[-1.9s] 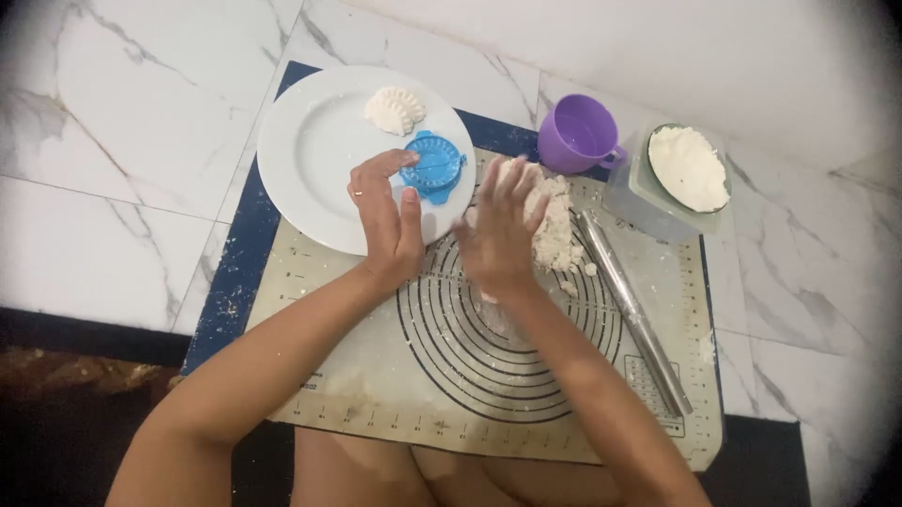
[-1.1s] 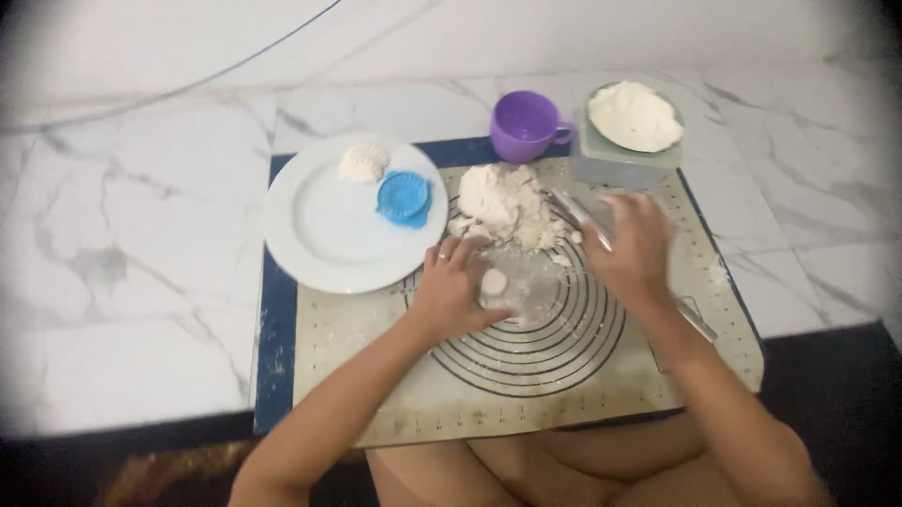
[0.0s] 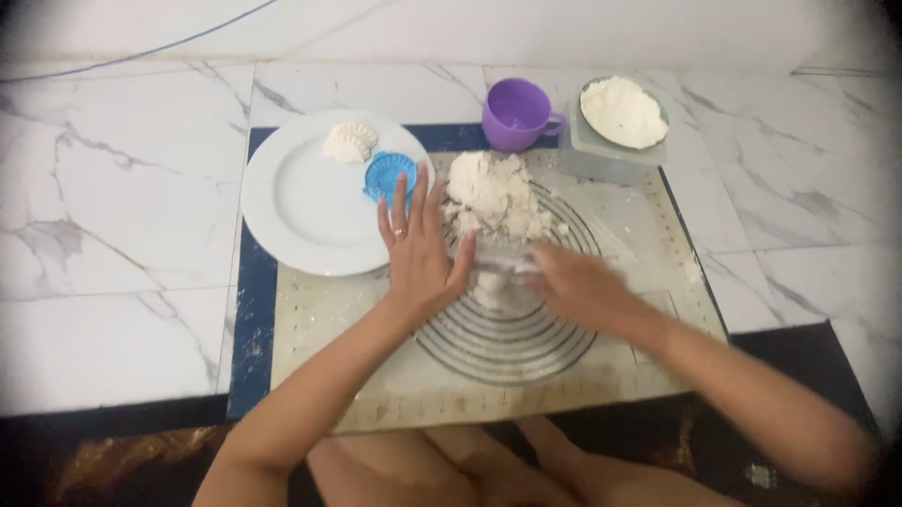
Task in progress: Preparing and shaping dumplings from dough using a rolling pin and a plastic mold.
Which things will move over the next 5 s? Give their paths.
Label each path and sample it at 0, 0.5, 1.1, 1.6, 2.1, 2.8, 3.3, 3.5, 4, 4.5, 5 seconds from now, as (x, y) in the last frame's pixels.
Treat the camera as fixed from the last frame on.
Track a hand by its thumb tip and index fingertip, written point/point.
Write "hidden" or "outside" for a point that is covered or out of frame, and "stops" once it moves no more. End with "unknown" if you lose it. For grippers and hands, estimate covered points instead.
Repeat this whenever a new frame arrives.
steel rolling pin: (524, 263) (511, 286) (497, 260) (492, 248) (493, 257) (496, 277) (491, 256) (493, 263) (493, 281) (491, 253) (491, 266)
left hand: (472, 230)/(441, 179) (478, 234)/(432, 192) (476, 212)/(422, 169) (476, 207)/(421, 159) (484, 230)/(439, 188) (495, 275)/(432, 220) (485, 232)/(434, 183) (484, 241)/(431, 195) (500, 290)/(437, 235) (479, 226)/(431, 177) (479, 251)/(426, 209)
right hand: (525, 277)/(529, 258) (517, 254)/(530, 200) (503, 228)/(516, 176) (502, 205)/(515, 159) (511, 242)/(518, 193) (539, 270)/(532, 238) (515, 211)/(519, 171) (521, 223)/(521, 189) (529, 269)/(523, 233) (509, 208)/(515, 169) (515, 244)/(519, 203)

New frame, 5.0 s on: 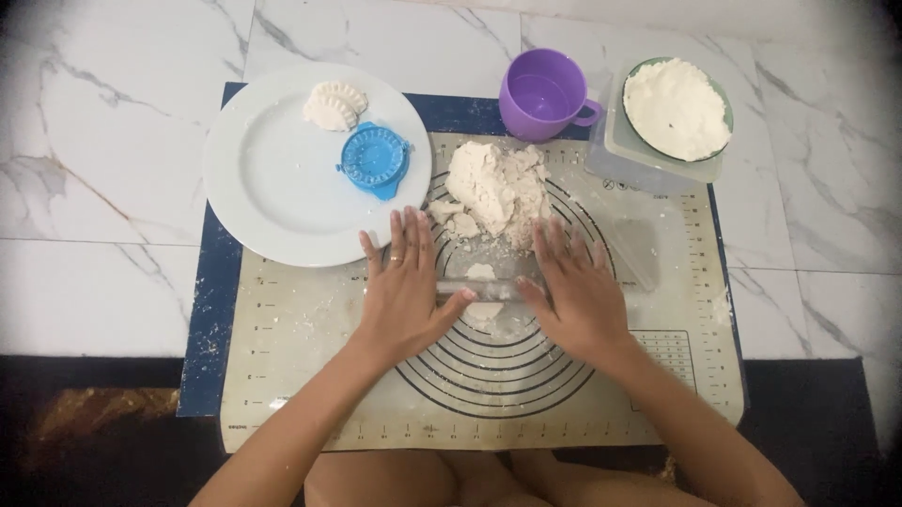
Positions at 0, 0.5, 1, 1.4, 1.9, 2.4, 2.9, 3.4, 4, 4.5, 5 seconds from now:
steel rolling pin: (493, 290) (492, 303) (502, 270) (502, 283) (495, 308) (496, 283) (496, 304) (497, 306) (525, 289) (521, 311) (513, 291)
left hand: (475, 287)/(424, 219) (490, 321)/(430, 234) (495, 255)/(446, 183) (504, 291)/(446, 215) (500, 335)/(438, 259) (505, 296)/(445, 210) (516, 343)/(453, 246) (515, 349)/(451, 254) (522, 231)/(486, 174) (521, 249)/(471, 175) (516, 225)/(464, 161)
right hand: (521, 282)/(537, 227) (530, 294)/(534, 245) (533, 230)/(553, 185) (529, 263)/(549, 212) (533, 316)/(544, 254) (531, 261)/(542, 211) (534, 298)/(538, 247) (528, 308)/(533, 249) (565, 306)/(567, 276) (513, 299)/(516, 239) (487, 237)/(509, 176)

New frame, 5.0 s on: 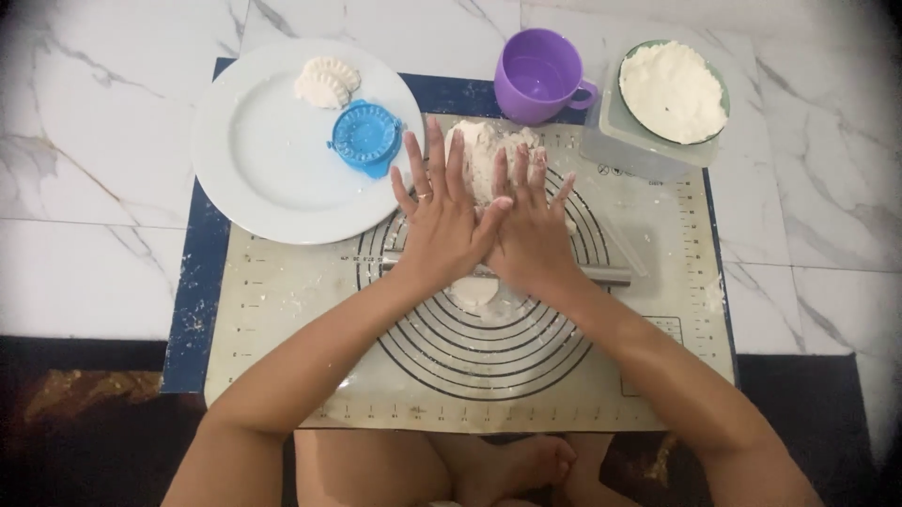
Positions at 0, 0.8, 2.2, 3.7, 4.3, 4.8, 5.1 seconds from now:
left hand: (509, 200)/(456, 135) (490, 202)/(448, 144) (507, 227)/(464, 157) (500, 204)/(452, 117) (500, 231)/(458, 158) (490, 219)/(451, 155) (498, 245)/(459, 173)
right hand: (480, 214)/(501, 151) (484, 211)/(505, 153) (480, 209)/(514, 151) (480, 188)/(533, 120) (475, 211)/(517, 150) (478, 212)/(523, 156) (473, 234)/(517, 173)

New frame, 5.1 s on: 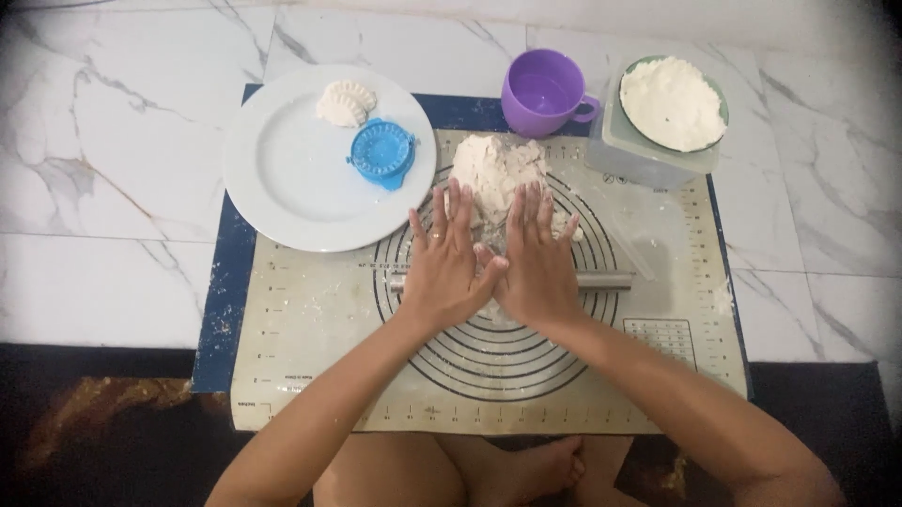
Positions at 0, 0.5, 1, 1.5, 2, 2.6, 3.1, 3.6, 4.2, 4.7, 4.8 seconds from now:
steel rolling pin: (510, 282) (508, 315) (512, 269) (516, 279) (522, 309) (522, 310) (515, 280) (521, 270) (533, 320) (664, 229) (663, 221)
left hand: (503, 256)/(466, 188) (509, 325)/(461, 246) (506, 233)/(469, 158) (503, 243)/(469, 178) (496, 301)/(459, 237) (518, 323)/(467, 247) (511, 257)/(464, 192) (517, 255)/(480, 183) (460, 272)/(474, 238) (505, 283)/(483, 178) (511, 280)/(481, 174)
right hand: (480, 245)/(521, 188) (484, 317)/(510, 255) (477, 216)/(511, 159) (493, 241)/(516, 187) (496, 308)/(516, 249) (494, 312)/(518, 251) (493, 248)/(526, 189) (494, 228)/(523, 172) (527, 331)/(519, 301) (653, 242)/(660, 222) (650, 230)/(658, 208)

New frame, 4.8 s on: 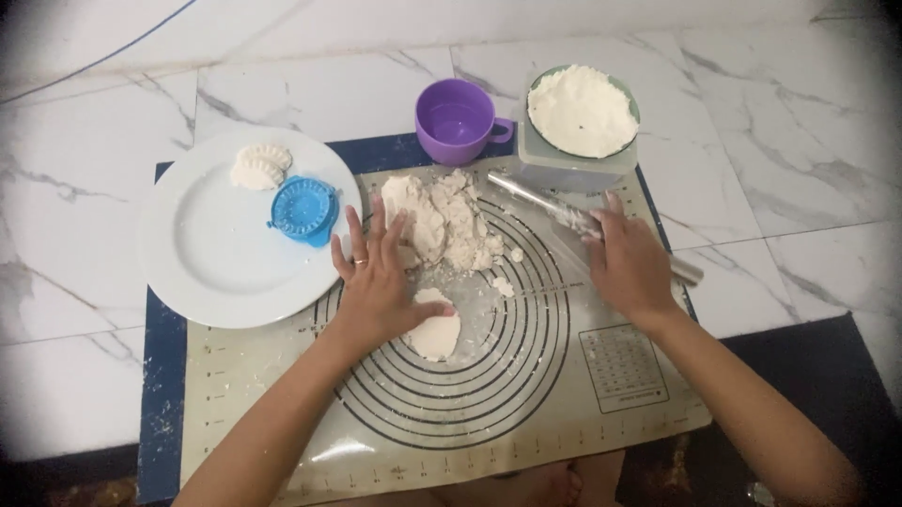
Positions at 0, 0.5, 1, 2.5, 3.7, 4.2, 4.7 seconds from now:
small piece of dough: (433, 325) (433, 325) (433, 325) (425, 310) (484, 295) (478, 310) (475, 311)
blue plastic dumpling mold: (304, 210) (304, 210) (304, 210) (304, 210) (475, 326) (465, 312) (472, 309)
clear plastic knife: (567, 253) (539, 276) (509, 300) stops
left hand: (455, 311)/(403, 211) (438, 298)/(389, 202) (410, 258)/(387, 225) (438, 325)/(425, 303) (451, 313)/(442, 277) (472, 302)/(453, 291) (469, 305)/(451, 280)
right hand: (588, 236)/(595, 211) (562, 246)/(580, 244) (543, 310)/(549, 307) (439, 370)/(432, 295) (498, 288)/(500, 260) (499, 304)/(503, 282) (490, 305)/(496, 275)

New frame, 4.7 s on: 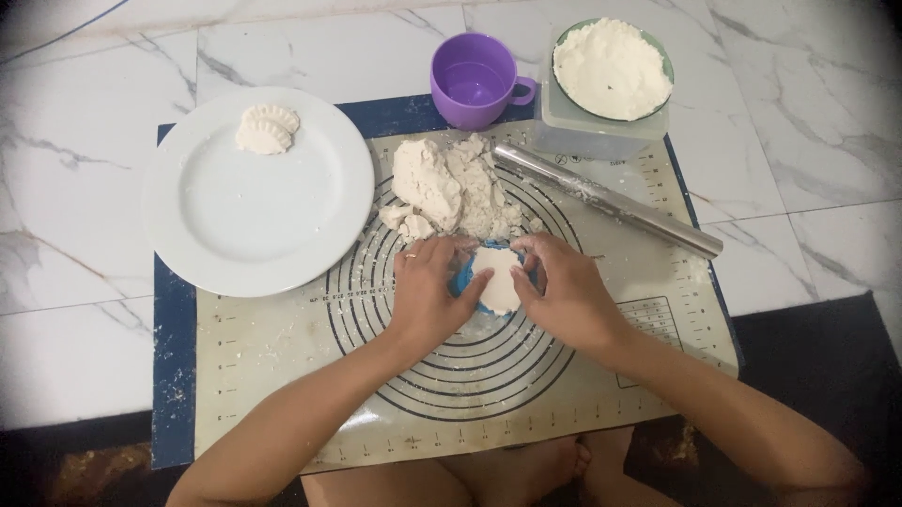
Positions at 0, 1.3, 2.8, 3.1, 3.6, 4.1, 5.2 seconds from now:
small piece of dough: (496, 279) (473, 244) (443, 220) (448, 222) (418, 210) (412, 218) (452, 271)
blue plastic dumpling mold: (492, 277) (470, 234) (440, 210) (441, 215) (415, 213) (411, 217) (451, 267)
left hand: (490, 273)/(471, 247) (448, 248)/(450, 236) (360, 220)/(410, 213) (420, 232)/(434, 204) (431, 229)/(425, 224) (422, 231)/(414, 224) (462, 275)/(446, 256)
right hand: (513, 272)/(517, 242) (490, 222)/(490, 216) (445, 204)/(463, 185) (438, 206)/(467, 177) (411, 261)/(430, 177) (423, 245)/(435, 189) (480, 227)/(444, 232)

